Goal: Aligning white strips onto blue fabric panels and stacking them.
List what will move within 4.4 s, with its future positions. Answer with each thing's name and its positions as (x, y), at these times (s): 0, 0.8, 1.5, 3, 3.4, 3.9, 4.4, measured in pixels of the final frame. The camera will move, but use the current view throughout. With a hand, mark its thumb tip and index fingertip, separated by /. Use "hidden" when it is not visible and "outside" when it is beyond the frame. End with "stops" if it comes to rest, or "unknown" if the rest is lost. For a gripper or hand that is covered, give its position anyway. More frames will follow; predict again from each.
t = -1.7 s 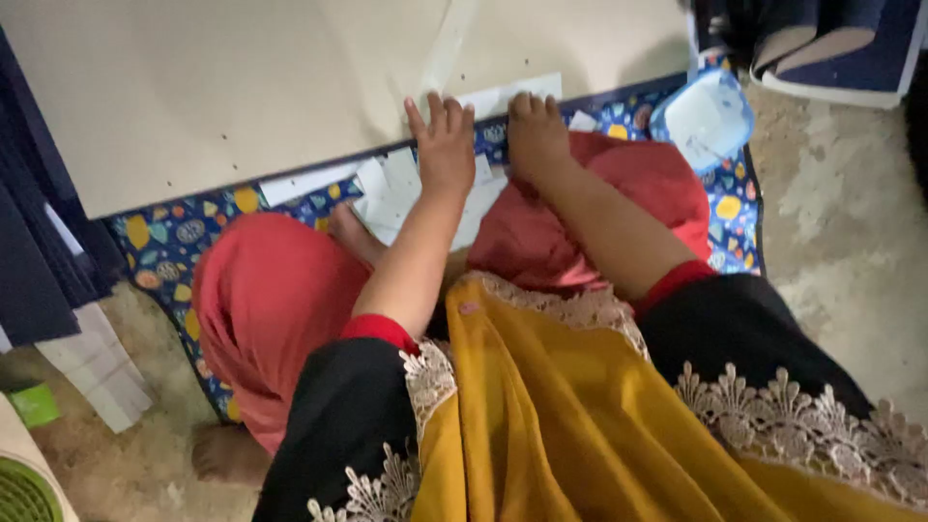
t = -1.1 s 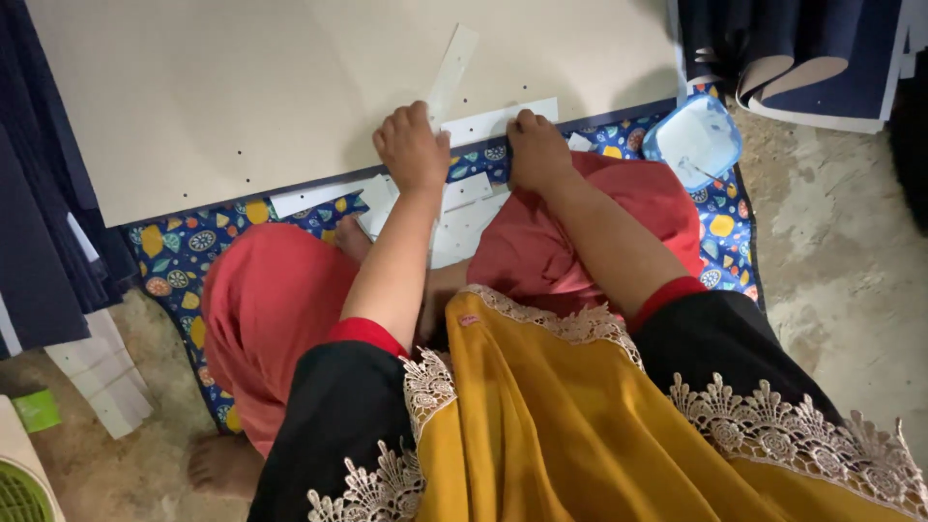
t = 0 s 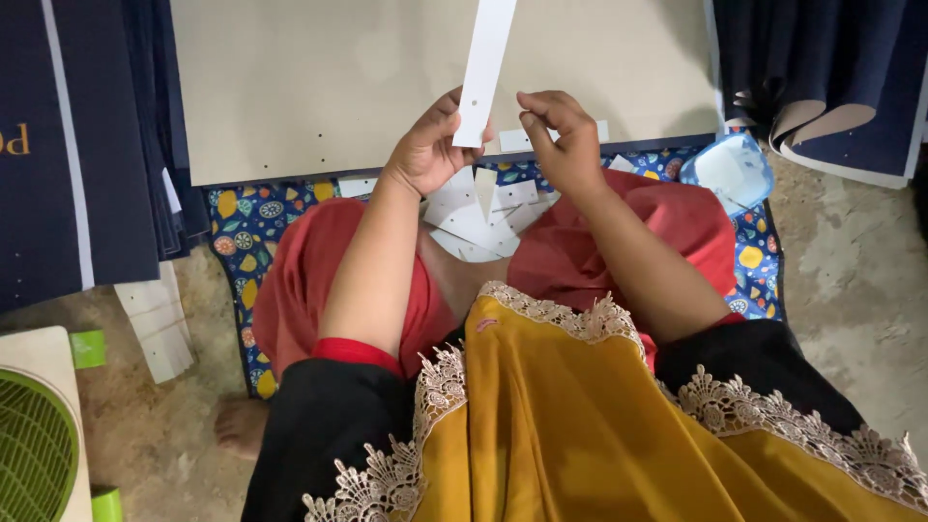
white strip with punched holes: (486, 61) (409, 57) (331, 108) (303, 138) stops
left hand: (460, 117)/(480, 93) (440, 138)/(450, 91) (276, 144)/(249, 122) (249, 146)/(238, 139) (264, 136)/(236, 134) (264, 137)/(238, 133) (261, 139)/(245, 134)
right hand: (529, 116)/(520, 98) (455, 138)/(460, 106) (381, 137)/(377, 107) (357, 147)/(341, 120) stops

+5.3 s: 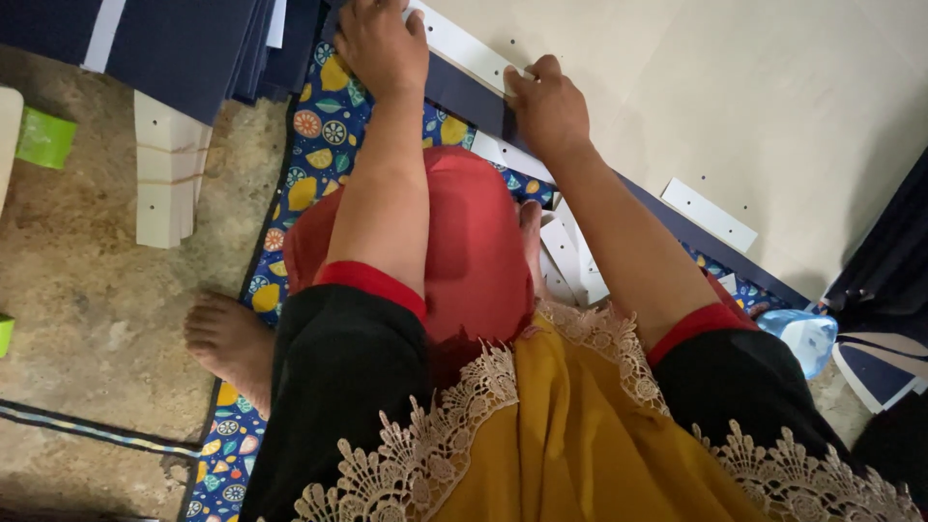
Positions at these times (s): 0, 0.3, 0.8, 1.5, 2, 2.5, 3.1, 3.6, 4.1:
white strip with punched holes: (463, 49) (460, 48) (462, 49) (467, 56) (458, 48) (460, 47) (446, 39) stops
left hand: (412, 10)/(403, 4) (410, 11)/(400, 1) (409, 13)/(402, 3) (456, 29)/(424, 9) (458, 31)/(418, 5) (453, 69)/(436, 10) (481, 102)/(491, 54) (462, 82)/(466, 36) (459, 80)/(463, 30)
right hand: (517, 96)/(510, 74) (514, 101)/(509, 72) (515, 105)/(510, 73) (517, 105)/(510, 74) (486, 89)/(482, 55) (510, 115)/(501, 65) (497, 108)/(498, 70) (503, 113)/(498, 72) (489, 99)/(483, 64)

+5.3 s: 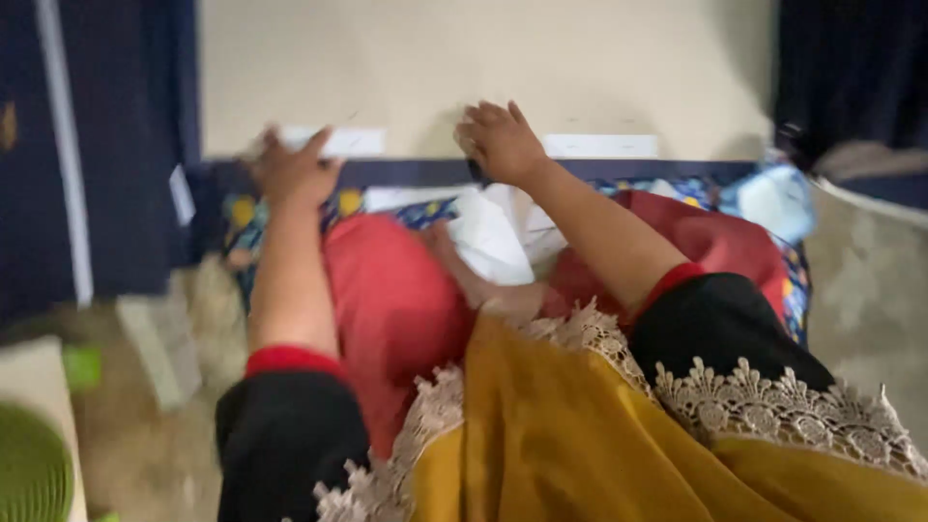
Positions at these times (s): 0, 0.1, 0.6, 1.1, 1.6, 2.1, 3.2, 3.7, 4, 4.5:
white strip with punched holes: (331, 142) (331, 142) (331, 142) outside outside outside hidden hidden hidden hidden
navy POLO panel with beige backing: (486, 65) (486, 65) (505, 19) outside outside outside (528, 62) (524, 75) (510, 76) (506, 84)
left hand: (340, 156)/(328, 127) (353, 146)/(325, 127) (543, 190)/(522, 136) (450, 66)/(419, 26) (577, 181)/(574, 117) (593, 201)/(602, 143) (479, 167)/(479, 173) (467, 104)/(466, 93) (488, 193)/(500, 135) (477, 168)/(484, 125)
right hand: (469, 150)/(461, 129) (534, 142)/(532, 121) (622, 136)/(629, 115) (618, 126)/(636, 97) (523, 238)/(522, 228) (594, 142)/(607, 114) (565, 181)/(569, 143) (526, 200)/(518, 162) (533, 165)/(531, 118) (542, 157)/(541, 122)

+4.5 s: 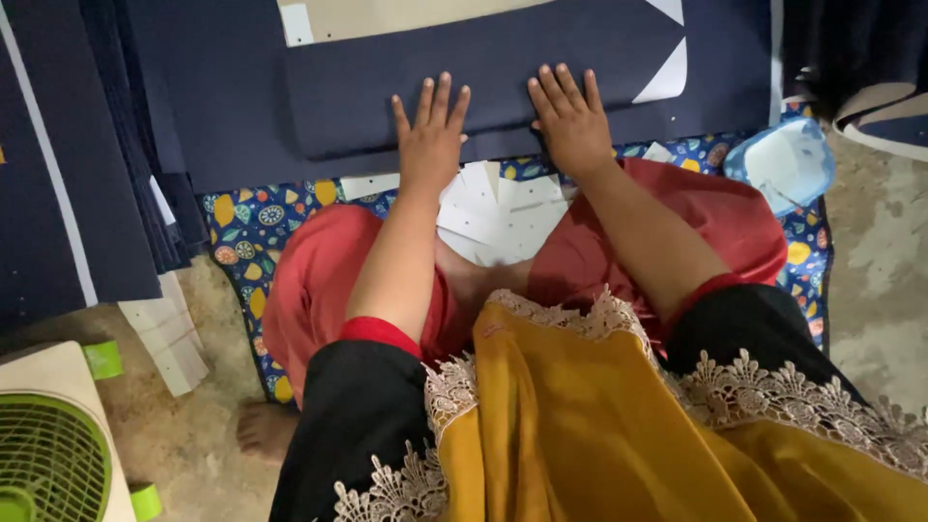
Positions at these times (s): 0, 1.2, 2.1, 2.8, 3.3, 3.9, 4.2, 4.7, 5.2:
navy POLO panel with beige backing: (478, 43) (480, 45) (481, 41) (469, 52) (467, 42) (468, 43) (472, 35) outside outside
left hand: (465, 137)/(467, 90) (472, 124)/(470, 86) (418, 108)/(346, 73) (420, 110)/(345, 69) (417, 108)/(345, 64) (385, 92)/(348, 70) (358, 91)/(306, 94) (376, 108)/(354, 92) (342, 102)/(341, 102)
right hand: (534, 120)/(530, 81) (530, 125)/(540, 81) (538, 108)/(554, 67) (552, 103)/(563, 61) (651, 88)/(682, 58) (421, 175)/(427, 125) (529, 141)/(556, 98) (503, 144)/(540, 109) (528, 150)/(571, 85)

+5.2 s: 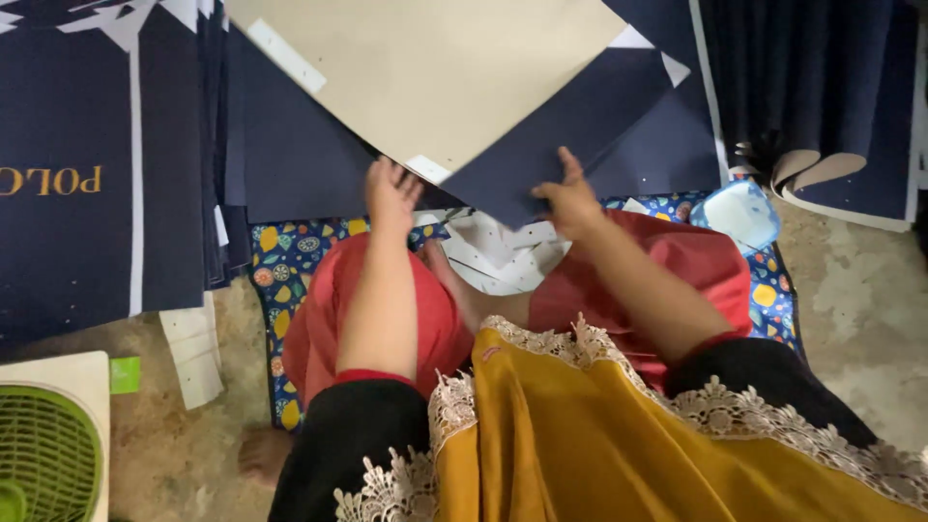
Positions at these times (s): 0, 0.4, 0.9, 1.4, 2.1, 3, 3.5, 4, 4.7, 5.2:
white strip with punched holes: (286, 55) (303, 181) (371, 126) hidden hidden hidden hidden hidden hidden hidden
navy POLO panel with beige backing: (464, 65) (448, 116) (475, 93) (453, 110) (577, 98) (515, 104) (516, 101) (509, 113) stops
left hand: (383, 153)/(380, 158) (367, 164)/(354, 175) (431, 170)/(409, 156) (400, 177)/(367, 163) (406, 154)/(355, 130) (385, 119)/(362, 112) (493, 173)/(489, 127) (483, 179)/(487, 141) (483, 174)/(487, 143) (458, 161)/(448, 133)
right hand: (527, 191)/(560, 147) (633, 206)/(627, 150) (409, 175)/(419, 116) (445, 197)/(421, 205) (721, 136)/(725, 133) (591, 168)/(608, 120) (548, 164)/(546, 127) (547, 174)/(537, 147) (539, 179)/(537, 152) (535, 181)/(538, 151)

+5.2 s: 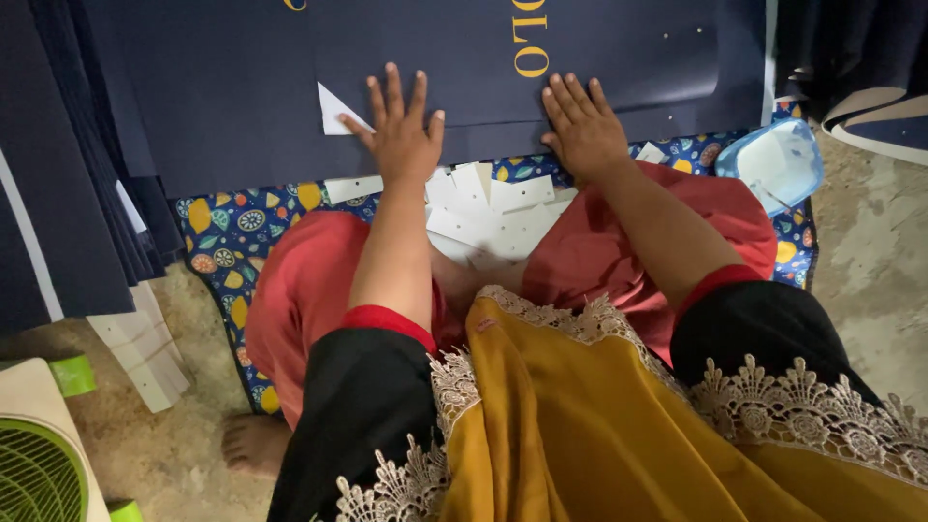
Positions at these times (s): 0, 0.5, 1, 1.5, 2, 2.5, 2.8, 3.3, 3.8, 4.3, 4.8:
navy POLO panel with beige backing: (512, 39) (512, 40) (512, 37) (514, 35) (508, 27) (505, 29) (507, 25) (507, 21) (489, 6) outside outside
left hand: (439, 112)/(423, 71) (445, 117)/(386, 69) (443, 119)/(385, 70) (441, 116)/(384, 68) (440, 113)/(380, 69) (433, 116)/(380, 70) (437, 111)/(380, 64) (421, 115)/(381, 71) (375, 105)/(314, 86) (507, 115)/(467, 97) (372, 126)/(335, 98)
right hand: (540, 133)/(544, 89) (546, 113)/(554, 75) (464, 120)/(464, 80) (665, 107)/(695, 67) (657, 81)/(695, 50) (454, 166)/(475, 109) (616, 92)/(662, 79) (639, 95)/(689, 74) (645, 113)/(667, 90) (532, 136)/(540, 127) (597, 101)/(628, 77)

